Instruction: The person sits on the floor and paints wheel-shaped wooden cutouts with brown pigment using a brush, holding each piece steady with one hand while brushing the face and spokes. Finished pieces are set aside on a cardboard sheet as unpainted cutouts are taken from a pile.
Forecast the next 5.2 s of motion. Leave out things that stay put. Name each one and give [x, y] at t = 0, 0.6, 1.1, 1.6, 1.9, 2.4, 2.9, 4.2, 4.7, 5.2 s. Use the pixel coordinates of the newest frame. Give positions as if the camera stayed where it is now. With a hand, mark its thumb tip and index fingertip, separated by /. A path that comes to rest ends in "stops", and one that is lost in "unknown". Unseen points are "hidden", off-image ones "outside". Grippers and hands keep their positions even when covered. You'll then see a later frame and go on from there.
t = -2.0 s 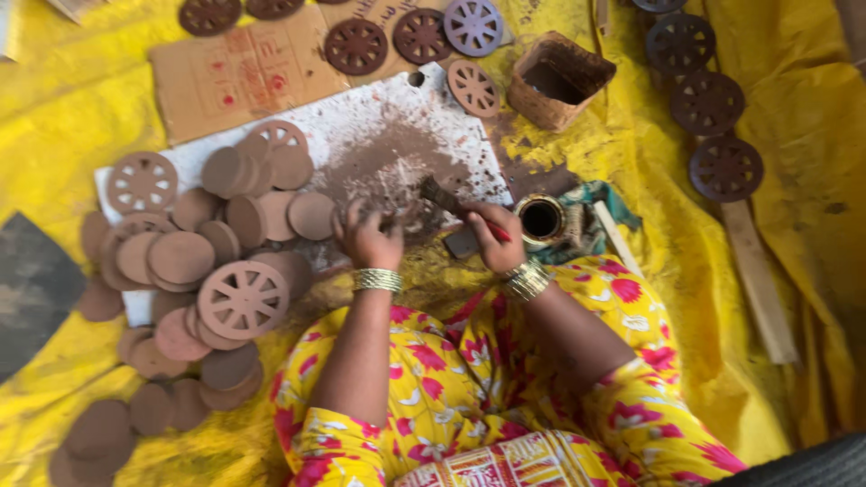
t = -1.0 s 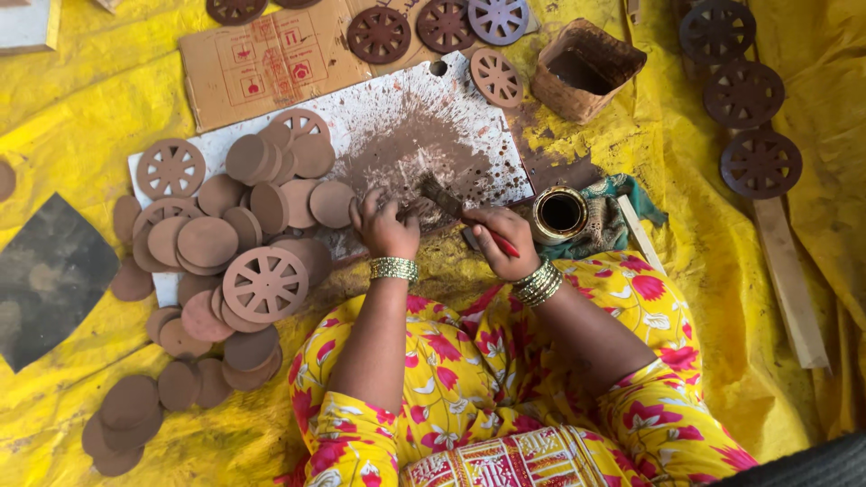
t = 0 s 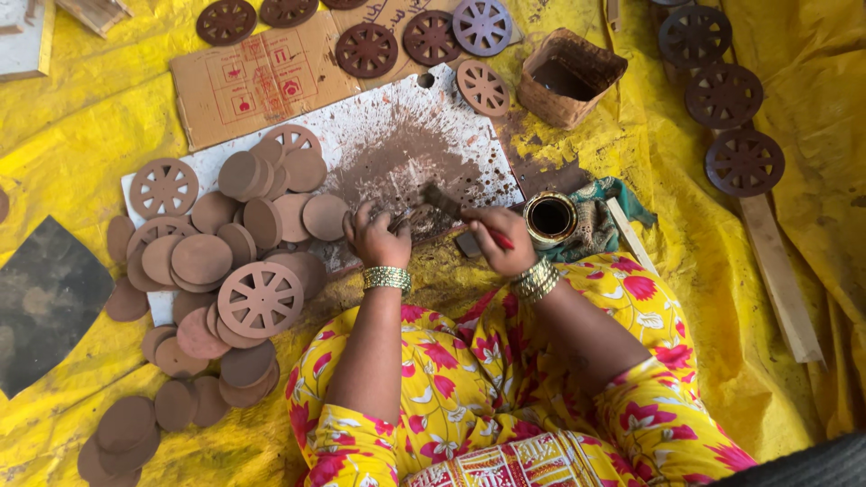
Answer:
paintbrush with red handle: [468, 218] [467, 221] [463, 223] [474, 210] [472, 211] [465, 219] [493, 193] [474, 213] [473, 218] [469, 222]
right hand: [472, 225]/[463, 216] [472, 229]/[463, 220] [473, 228]/[464, 222] [478, 216]/[470, 208] [478, 215]/[469, 211] [473, 225]/[463, 215] [503, 209]/[497, 198] [482, 215]/[473, 208] [484, 220]/[473, 213] [475, 225]/[465, 217]

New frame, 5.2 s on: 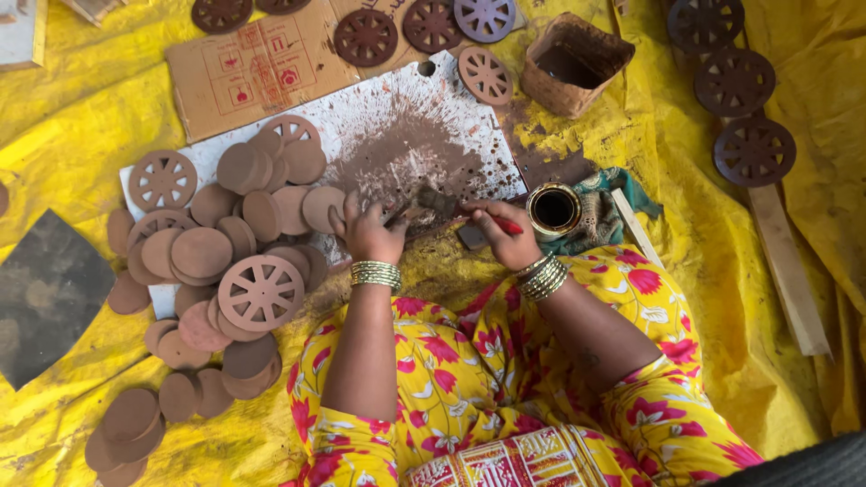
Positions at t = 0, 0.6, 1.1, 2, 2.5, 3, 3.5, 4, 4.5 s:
paintbrush with red handle: [471, 212] [479, 203] [477, 195] [575, 197] [579, 183] [590, 184] [584, 180] [574, 182] [570, 184]
spoked wooden wheel cutout: [405, 212] [404, 212] [400, 204] [393, 176] [408, 169] [401, 170] [394, 172] stops
left hand: [402, 226]/[388, 211] [393, 220]/[382, 209] [384, 213]/[377, 206] [381, 173]/[373, 169] [398, 166]/[391, 164] [391, 169]/[386, 167] [385, 175]/[371, 158] [387, 181]/[369, 163] [391, 181]/[367, 154]
right hand: [477, 216]/[467, 208] [482, 204]/[472, 201] [481, 196]/[471, 190] [573, 199]/[581, 193] [562, 177]/[573, 169] [592, 179]/[600, 172] [584, 174]/[587, 171] [576, 179]/[582, 179] [573, 178]/[582, 182]

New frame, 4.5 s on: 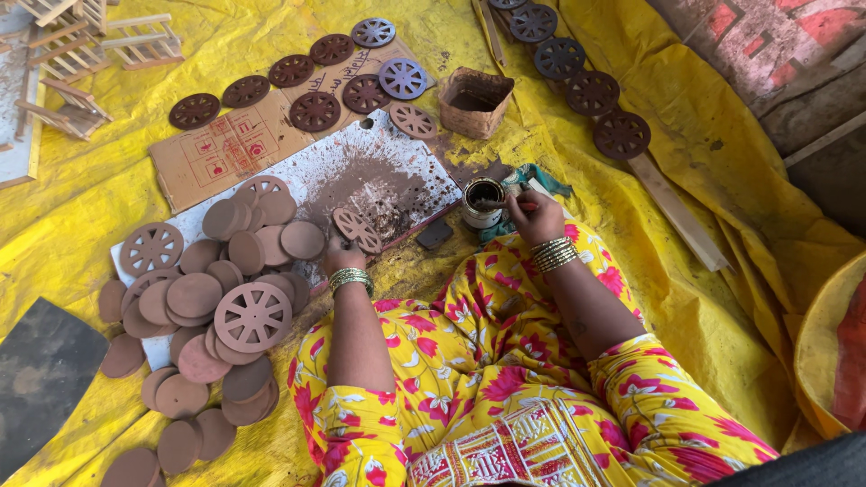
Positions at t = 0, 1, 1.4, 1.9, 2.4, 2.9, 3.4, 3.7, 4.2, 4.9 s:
paintbrush with red handle: [507, 204] [510, 198] [506, 202] [508, 200] [539, 182] [544, 182] [527, 193] [529, 176] [416, 223] [411, 227]
spoked wooden wheel cutout: [357, 230] [358, 229] [358, 229] [358, 228] [359, 227] [359, 227] [360, 230] [364, 232] [378, 235] [378, 241]
left hand: [356, 237]/[330, 219] [357, 237]/[329, 219] [357, 239]/[331, 218] [360, 235]/[334, 220] [362, 229]/[335, 215] [362, 231]/[334, 218] [352, 226]/[343, 231] [349, 222]/[338, 231] [362, 231]/[355, 238] [364, 245]/[354, 242]
right hand: [508, 198]/[517, 201] [513, 186]/[517, 190] [510, 190]/[513, 193] [511, 191]/[512, 191] [558, 163]/[544, 173] [563, 161]/[547, 170] [535, 169]/[528, 181] [554, 161]/[540, 168] [419, 215]/[410, 211] [415, 221]/[406, 217]

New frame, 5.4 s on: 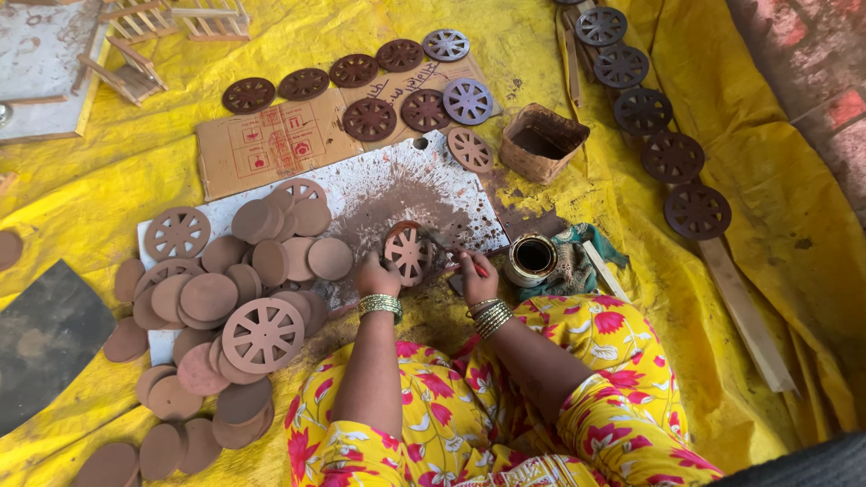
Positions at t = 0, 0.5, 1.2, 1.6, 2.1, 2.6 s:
paintbrush with red handle: [456, 254] [459, 273] [449, 258] [454, 265] [458, 274] [456, 282]
right hand: [459, 240]/[454, 236] [468, 258]/[460, 261] [451, 251]/[451, 251] [462, 260]/[456, 261] [462, 263]/[457, 267] [462, 271]/[454, 278]

